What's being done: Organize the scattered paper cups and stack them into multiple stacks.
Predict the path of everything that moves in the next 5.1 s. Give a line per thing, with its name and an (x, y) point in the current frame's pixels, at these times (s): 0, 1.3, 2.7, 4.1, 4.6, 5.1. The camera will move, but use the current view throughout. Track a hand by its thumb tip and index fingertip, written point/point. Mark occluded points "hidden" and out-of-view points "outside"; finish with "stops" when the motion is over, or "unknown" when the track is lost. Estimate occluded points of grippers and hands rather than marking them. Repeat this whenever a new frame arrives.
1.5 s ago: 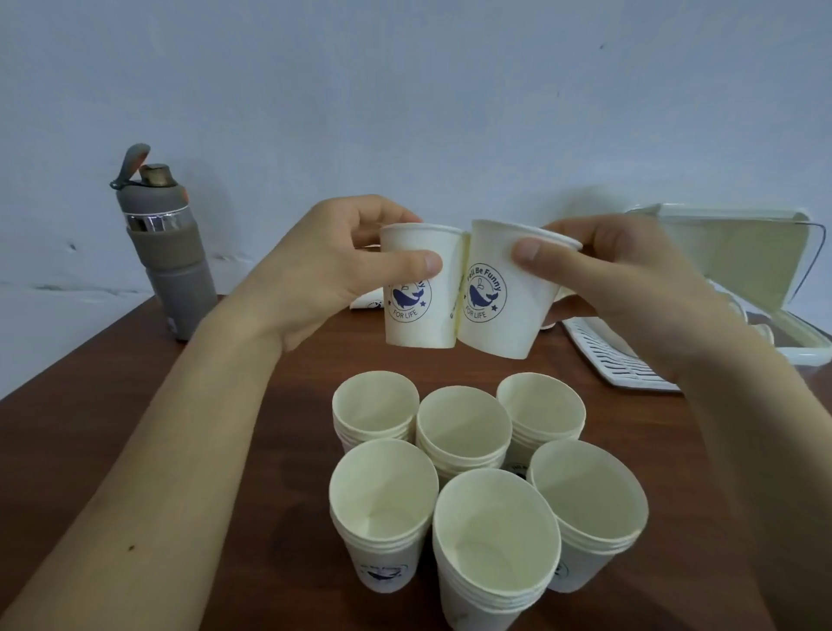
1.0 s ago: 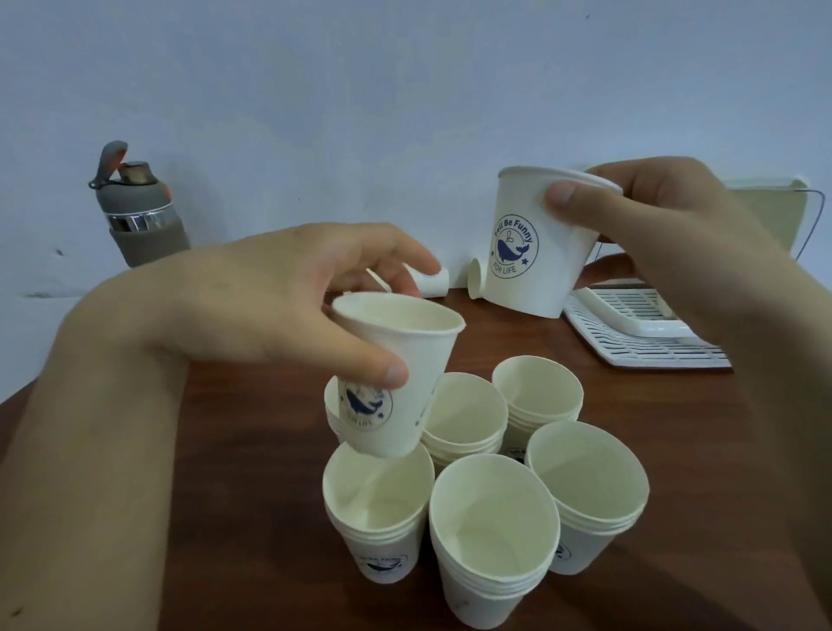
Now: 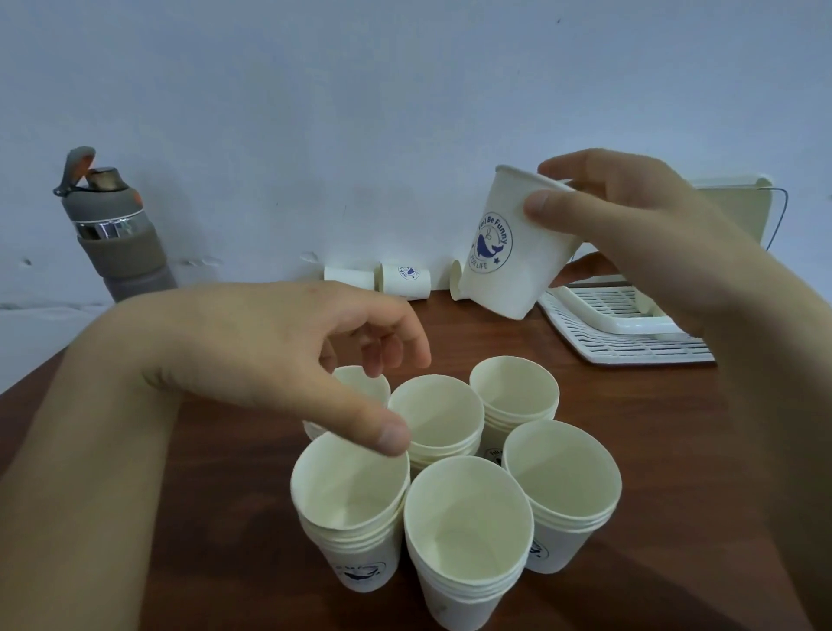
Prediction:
white paper cup with whale logo: (520, 243) (547, 431) (564, 471) stops
white paper cup with whale logo: (350, 278) (350, 278) (350, 278) (352, 287) (345, 295) (389, 199)
white paper cup with whale logo: hidden (514, 272) (514, 272) (508, 295) (502, 301) (494, 235)
left hand: (407, 458)/(443, 371) (421, 337)/(423, 334) (356, 232)/(354, 254) (343, 299)/(350, 293) (331, 269)/(331, 260) (360, 182)/(368, 187)
right hand: (527, 199)/(526, 178) (575, 435)/(490, 364) (500, 294)/(485, 293) (505, 297)/(513, 302) (510, 278)/(514, 277) (516, 215)/(517, 224)

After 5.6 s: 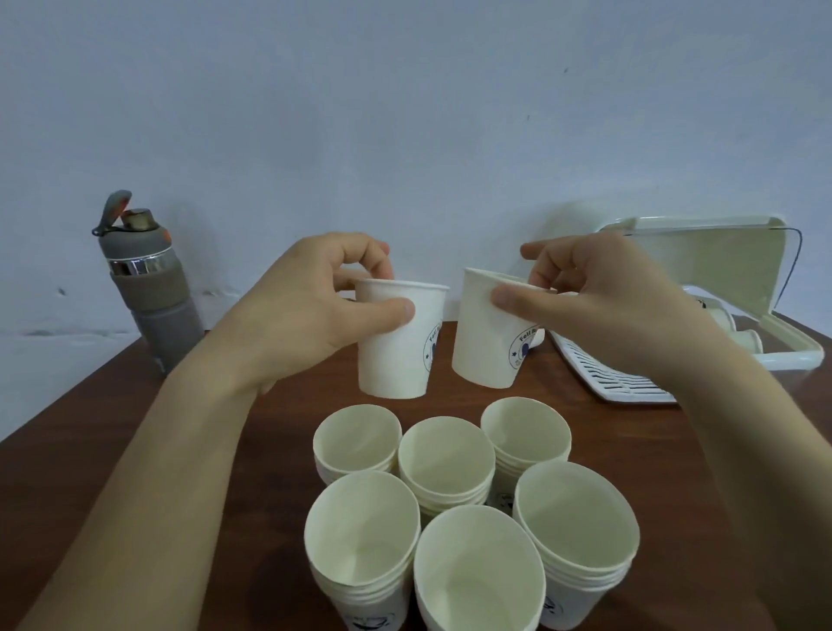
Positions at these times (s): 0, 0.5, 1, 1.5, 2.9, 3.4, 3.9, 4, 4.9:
white paper cup with whale logo: (399, 338) (395, 369) (362, 387) (370, 411) (357, 437) stops
white paper cup with whale logo: (495, 329) (483, 345) (495, 334) (502, 324) (455, 433) (447, 459) stops
left hand: (415, 313)/(393, 297) (424, 364)/(423, 295) (408, 390)/(411, 317) (402, 420)/(417, 343) (398, 320)/(403, 321) (400, 324)/(405, 327) (375, 329)/(392, 333) (382, 329)/(398, 328) (416, 324)/(412, 314)
right hand: (495, 292)/(538, 312) (476, 305)/(538, 332) (479, 296)/(511, 298) (490, 285)/(513, 268) (451, 455)/(420, 353) (449, 443)/(433, 398) (507, 353)/(492, 348) (513, 355)/(495, 347) (503, 354)/(495, 334)

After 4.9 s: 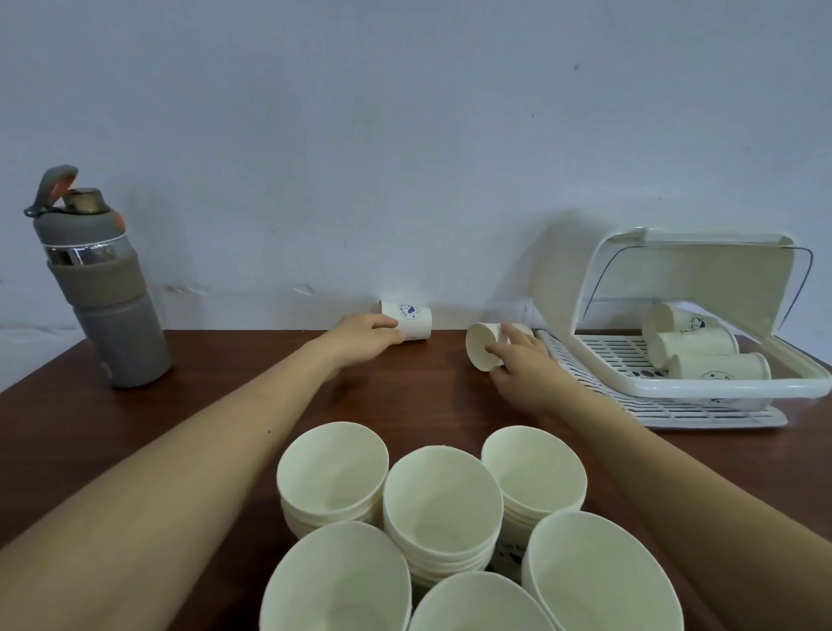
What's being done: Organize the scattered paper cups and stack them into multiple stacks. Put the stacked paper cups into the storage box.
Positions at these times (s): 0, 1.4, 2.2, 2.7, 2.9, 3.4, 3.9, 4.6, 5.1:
white paper cup with whale logo: (407, 320) (471, 353) (461, 505) (459, 484) (486, 454) (546, 406) (559, 446) (541, 467) (541, 467)
white paper cup with whale logo: (495, 346) (593, 361) (708, 541) (614, 587) (607, 586) (590, 574) stops
left hand: (405, 334)/(399, 322) (459, 297)/(449, 289) (420, 450)/(401, 491) (419, 442)/(414, 483) (462, 435)/(466, 461) (559, 409)/(527, 421) (578, 458)/(542, 482) (643, 457)/(633, 471) (683, 347)/(683, 352)
right hand: (497, 370)/(488, 347) (548, 335)/(566, 286) (658, 509)/(631, 371) (592, 628)/(567, 470) outside/(571, 490) (685, 546)/(638, 503) (664, 534)/(641, 513) (670, 533)/(647, 514) (783, 376)/(760, 356)

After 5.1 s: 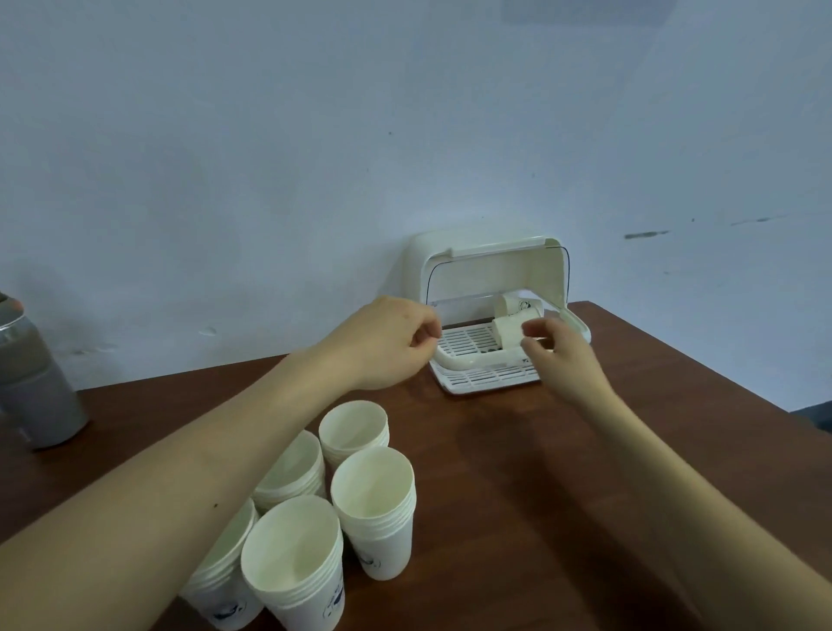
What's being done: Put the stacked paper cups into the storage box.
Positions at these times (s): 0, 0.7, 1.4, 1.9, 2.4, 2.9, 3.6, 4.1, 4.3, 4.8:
white paper cup with whale logo: (518, 344) (518, 344) (500, 342) (491, 330) (457, 300) (276, 324) (173, 373) (175, 376) (179, 381) (180, 381)
white paper cup with whale logo: (514, 327) (514, 327) (515, 320) (541, 304) (507, 285) (390, 320) (327, 346) (315, 355) (315, 359) (281, 488)
left hand: (429, 336)/(439, 338) (474, 334)/(468, 332) (502, 352)/(490, 347) (491, 350)/(480, 330) (462, 329)/(451, 282) (319, 303)/(306, 285) (223, 346)/(214, 301) (224, 357)/(223, 309) (216, 357)/(221, 317) (219, 359)/(215, 322)
right hand: (527, 340)/(522, 328) (539, 322)/(524, 317) (537, 319)/(536, 327) (558, 294)/(555, 287) (517, 267)/(524, 278) (399, 289)/(436, 318) (309, 306)/(339, 291) (298, 305)/(336, 330) (290, 302)/(345, 332) (259, 483)/(246, 419)

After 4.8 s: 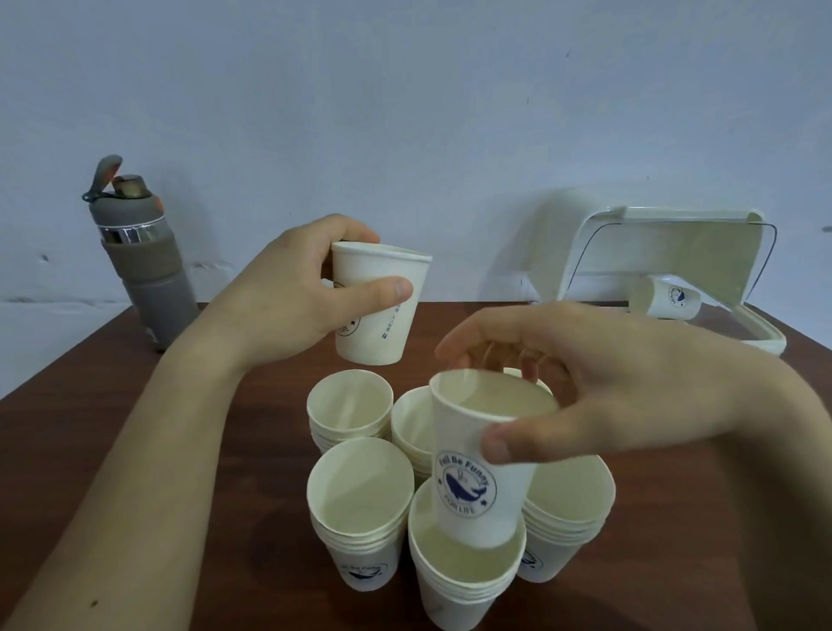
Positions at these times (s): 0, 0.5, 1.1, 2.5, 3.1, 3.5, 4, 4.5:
white paper cup with whale logo: (378, 302) (374, 294) (409, 315) (363, 444) (359, 481) stops
white paper cup with whale logo: (484, 458) (464, 494) (466, 518) stops
left hand: (406, 285)/(387, 244) (398, 273)/(382, 228) (436, 331)/(412, 249) (363, 198)/(386, 220) (380, 211)/(398, 233) (423, 261)/(429, 273) (549, 237)/(556, 243) (694, 262)/(692, 274)
right hand: (472, 449)/(438, 364) (455, 546)/(394, 399) (490, 277)/(487, 271) (402, 420)/(405, 407) (411, 450)/(398, 423) (455, 379)/(453, 374) (674, 219)/(659, 237) (784, 256)/(760, 269)

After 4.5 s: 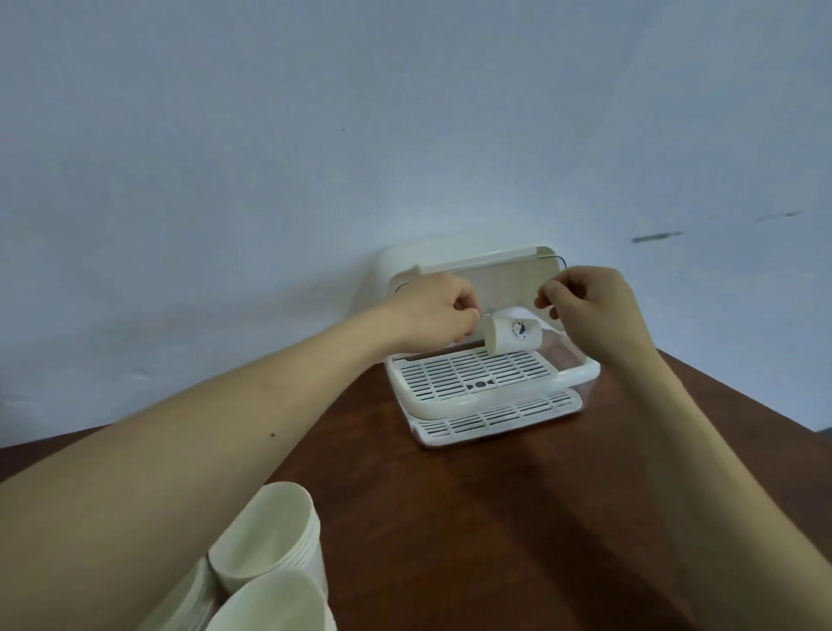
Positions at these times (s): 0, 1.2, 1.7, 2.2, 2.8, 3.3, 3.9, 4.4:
white paper cup with whale logo: (514, 333) (507, 349) (465, 334) (375, 393) (259, 449) (215, 503) (249, 522) (263, 524)
left hand: (471, 312)/(477, 322) (493, 329)/(498, 327) (440, 320)/(441, 299) (263, 331)/(268, 329) (84, 452)/(99, 447) (39, 515)/(58, 509) (24, 535)/(45, 520) (31, 555)/(74, 508)
right hand: (553, 289)/(538, 304) (574, 320)/(551, 320) (447, 356)/(459, 317) (352, 416)/(357, 346) (220, 501)/(254, 381) (171, 558)/(234, 427) (218, 554)/(269, 446) (276, 494)/(286, 522)

